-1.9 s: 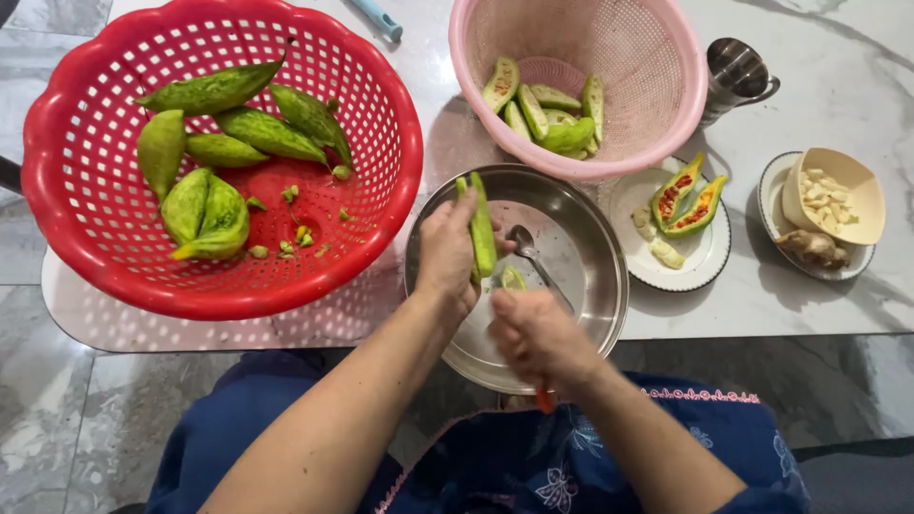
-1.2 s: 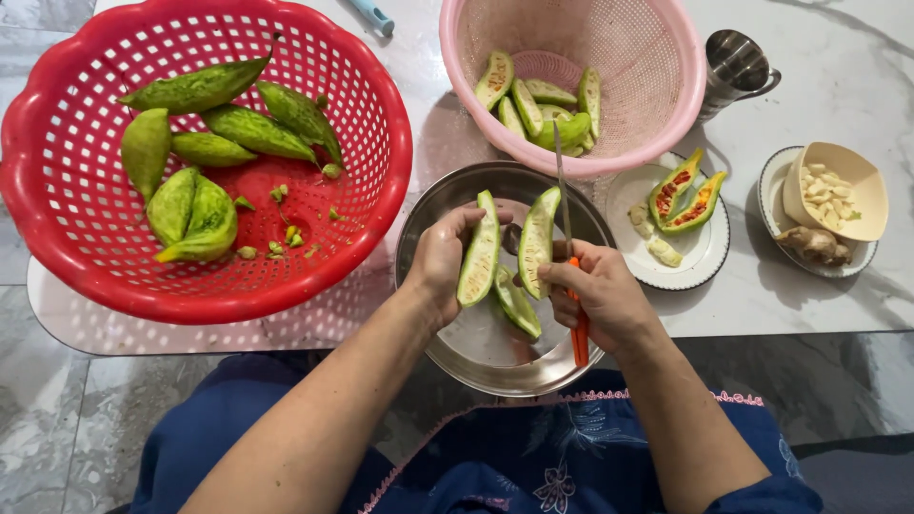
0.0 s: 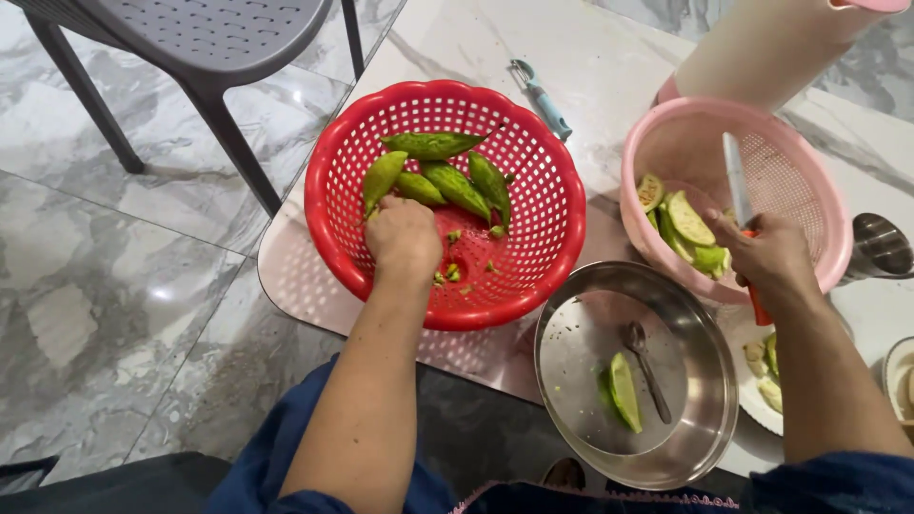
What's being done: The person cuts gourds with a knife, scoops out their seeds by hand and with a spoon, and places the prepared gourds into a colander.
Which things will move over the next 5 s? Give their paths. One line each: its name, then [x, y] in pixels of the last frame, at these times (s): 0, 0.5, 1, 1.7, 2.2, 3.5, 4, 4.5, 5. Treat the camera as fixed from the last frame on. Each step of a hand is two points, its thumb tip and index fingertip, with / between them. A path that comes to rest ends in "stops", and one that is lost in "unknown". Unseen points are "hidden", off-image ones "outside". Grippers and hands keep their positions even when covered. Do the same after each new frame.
knife with orange handle: [745, 226] [676, 213] [538, 206] [531, 201] [560, 194] [596, 198] [694, 307] [684, 323] [664, 325]
curved green gourd with reddish seeds: [426, 223] [456, 218] [497, 211] [494, 200] [458, 182] [497, 203] [644, 332] [640, 351] [633, 342]
left hand: [419, 225]/[409, 216] [440, 253]/[437, 218] [473, 239]/[500, 194] [476, 230]/[499, 188] [453, 150]/[474, 156] [490, 175]/[505, 168] [651, 326]/[674, 317] [642, 332]/[668, 335] [629, 320]/[659, 330]
right hand: [707, 218]/[732, 248] [651, 217]/[650, 232] [504, 224]/[524, 225] [512, 208]/[531, 238] [528, 209]/[565, 219] [537, 242]/[594, 219] [647, 356]/[675, 310] [637, 386]/[677, 350] [630, 370]/[646, 343]

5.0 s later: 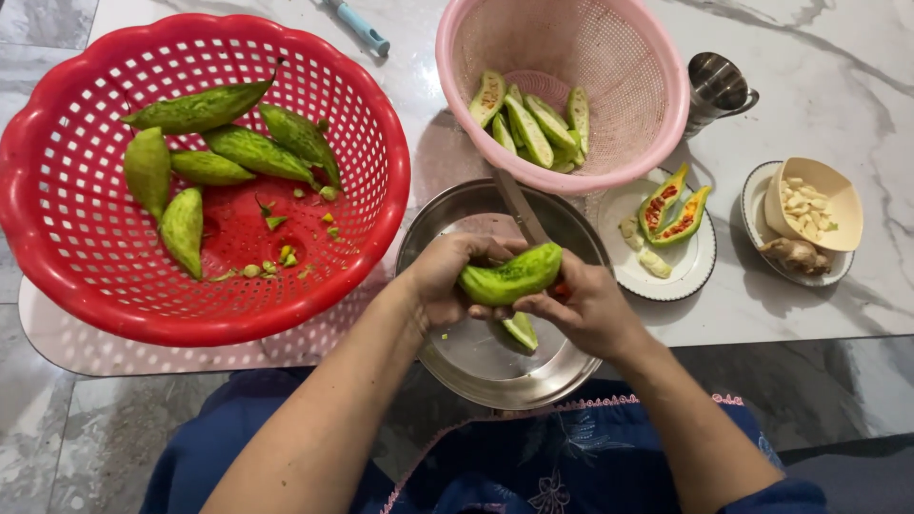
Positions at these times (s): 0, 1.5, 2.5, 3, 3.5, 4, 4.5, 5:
knife with orange handle: [543, 246] [514, 275] [479, 263] [500, 272] [457, 249] [517, 326] [567, 265] [573, 266]
curved green gourd with reddish seeds: [511, 278] [496, 259] [490, 261] [505, 260] [495, 234] [495, 235] [470, 259] [472, 262]
left hand: [505, 253]/[540, 252] [486, 236]/[503, 215] [464, 237]/[494, 228] [445, 200]/[513, 227] [462, 217]/[505, 223] [487, 224]/[497, 223] [474, 214]/[491, 219] [453, 215]/[496, 224]
right hand: [519, 306]/[532, 269] [476, 307]/[490, 282] [472, 298]/[469, 309] [475, 304]/[495, 284] [485, 287]/[484, 326] [497, 280]/[505, 334] [531, 273]/[524, 257] [555, 279]/[533, 255]

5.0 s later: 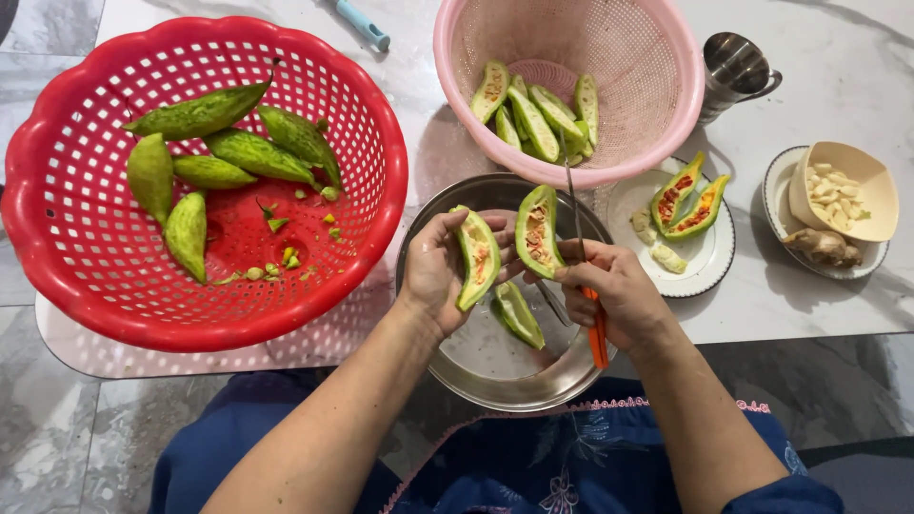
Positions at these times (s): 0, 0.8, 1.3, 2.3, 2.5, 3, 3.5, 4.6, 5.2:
knife with orange handle: [583, 260] [790, 204] [713, 233] [756, 234] [751, 212] [692, 154] [691, 158] [291, 169] [327, 157]
curved green gourd with reddish seeds: [478, 257] [480, 256] [531, 258] [685, 220] [689, 248] stops
gourd half with reddish seeds: [537, 231] [717, 196] [657, 244] [666, 262] stops
small light green gourd: [187, 233] [187, 233] [187, 233] [187, 233] [187, 233] hidden hidden [268, 191] [222, 175]
left hand: [457, 210]/[501, 218] [454, 215]/[497, 224] [492, 227]/[517, 232] [531, 258]/[537, 237] [526, 257]/[530, 237] [208, 206]/[212, 207] [251, 226]/[254, 213] [298, 224]/[319, 177] [208, 134]/[235, 139]
right hand: [563, 274]/[541, 249] [759, 231]/[753, 221] [710, 254]/[707, 244] [717, 230]/[719, 231] [723, 218]/[732, 220] [652, 161]/[654, 168] [652, 161]/[645, 169] [258, 175]/[299, 214] [288, 214]/[347, 178]

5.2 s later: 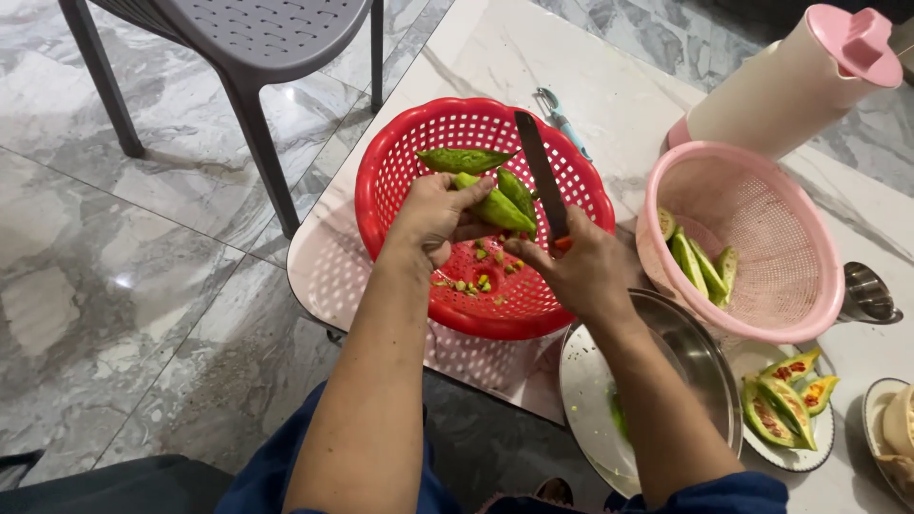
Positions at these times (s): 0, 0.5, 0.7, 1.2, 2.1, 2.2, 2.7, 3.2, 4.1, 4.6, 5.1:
knife with orange handle: [557, 221] [532, 216] [537, 233] [637, 260] [683, 374] [676, 371] [645, 372] [618, 399] [684, 392] [690, 391] [683, 386]
small light green gourd: [494, 204] [494, 207] [480, 197] [584, 247] [668, 373] [663, 371] [669, 365] [662, 353] [635, 351] [637, 351] [641, 357]
left hand: [490, 177]/[490, 185] [495, 179]/[494, 195] [478, 172]/[454, 170] [576, 228]/[601, 219] [663, 367]/[670, 377] [656, 364]/[662, 375] [664, 350]/[670, 351] [648, 316]/[647, 338] [627, 330]/[629, 324] [623, 329]/[646, 321] [633, 335]/[650, 324]
right hand: [511, 246]/[557, 240] [513, 225]/[536, 242] [511, 233]/[542, 249] [585, 279]/[624, 259] [641, 390]/[669, 381] [639, 389]/[661, 374] [631, 376]/[621, 381] [608, 378]/[599, 408] [648, 376]/[653, 382] [668, 389]/[656, 368] [657, 386]/[648, 369]

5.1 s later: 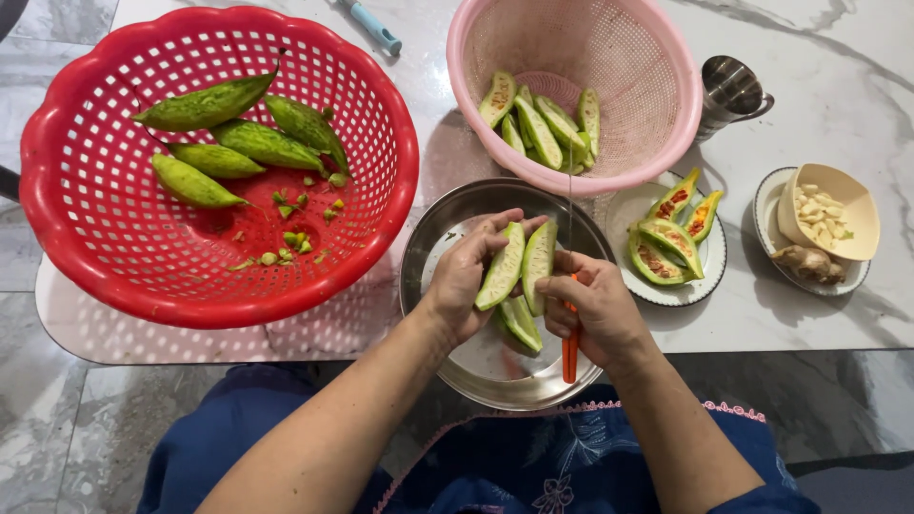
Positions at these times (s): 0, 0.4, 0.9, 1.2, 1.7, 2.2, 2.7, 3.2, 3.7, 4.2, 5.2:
knife with orange handle: [570, 271] [573, 266] [570, 268] [565, 266] [568, 264] [560, 267] [574, 268] [563, 280] [575, 268] [567, 246] [543, 256]
small light green gourd: [501, 267] [499, 266] [498, 268] [495, 266] [487, 282] [481, 280] [479, 272] [477, 274] [471, 286] [465, 261] [486, 282]
small pale gourd half: [538, 264] [534, 266] [532, 268] [528, 270] [535, 265] [528, 266] [549, 257] [544, 268] [524, 272] [514, 228] [533, 234]
left hand: [502, 237]/[524, 213] [501, 237]/[522, 211] [502, 242]/[525, 215] [501, 243]/[525, 224] [519, 270]/[524, 255] [513, 275]/[515, 257] [516, 274]/[522, 249] [515, 259]/[522, 236] [510, 241]/[513, 247] [498, 229]/[497, 216] [506, 235]/[509, 232]
right hand: [542, 283]/[533, 265] [537, 282]/[533, 269] [534, 283]/[531, 268] [532, 286]/[525, 270] [544, 288]/[538, 280] [536, 290]/[532, 280] [567, 265]/[541, 259] [566, 274]/[526, 278] [543, 282]/[538, 272] [557, 253]/[564, 267] [525, 255]/[523, 278]

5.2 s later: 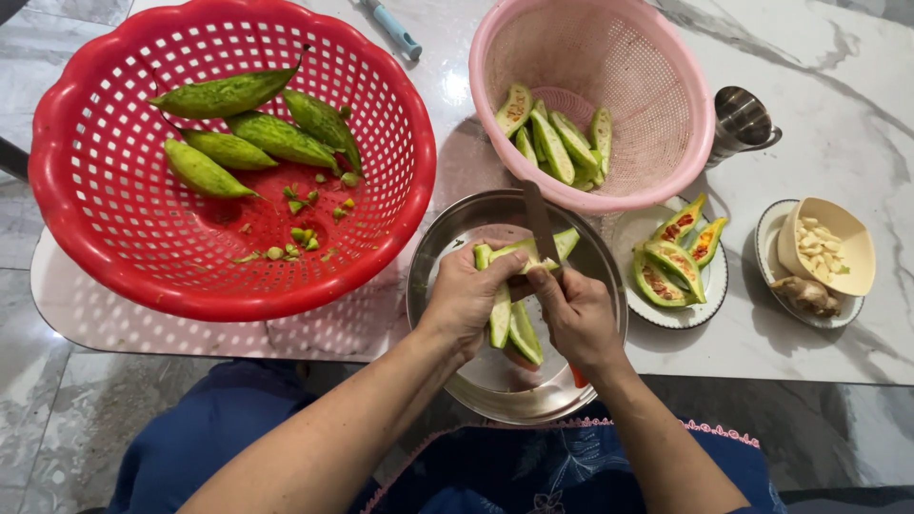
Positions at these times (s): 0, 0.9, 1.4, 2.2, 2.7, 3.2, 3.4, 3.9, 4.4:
knife with orange handle: [553, 274] [587, 247] [426, 150] [680, 147] [467, 201] [438, 213] [434, 220] [457, 252] [462, 163]
small light green gourd: [496, 297] [454, 246] [325, 191] [419, 198] [417, 212] [399, 208] [393, 206] [340, 178] [340, 178]
small pale gourd half: [540, 251] [490, 165] [343, 113] [572, 150] hidden hidden hidden hidden hidden
left hand: [520, 252]/[522, 248] [460, 180]/[465, 166] [286, 123]/[296, 110] [397, 138]/[435, 127] [409, 139]/[464, 124] [380, 122]/[439, 117] [379, 123]/[430, 116] [308, 104]/[363, 75] [299, 107]/[356, 71]
right hand: [535, 272]/[531, 295] [568, 244]/[574, 251] [366, 167]/[392, 124] [644, 123]/[662, 138] [440, 236]/[464, 204] [413, 238]/[426, 235] [418, 238]/[425, 254] [450, 178]/[453, 249] [454, 143]/[474, 205]

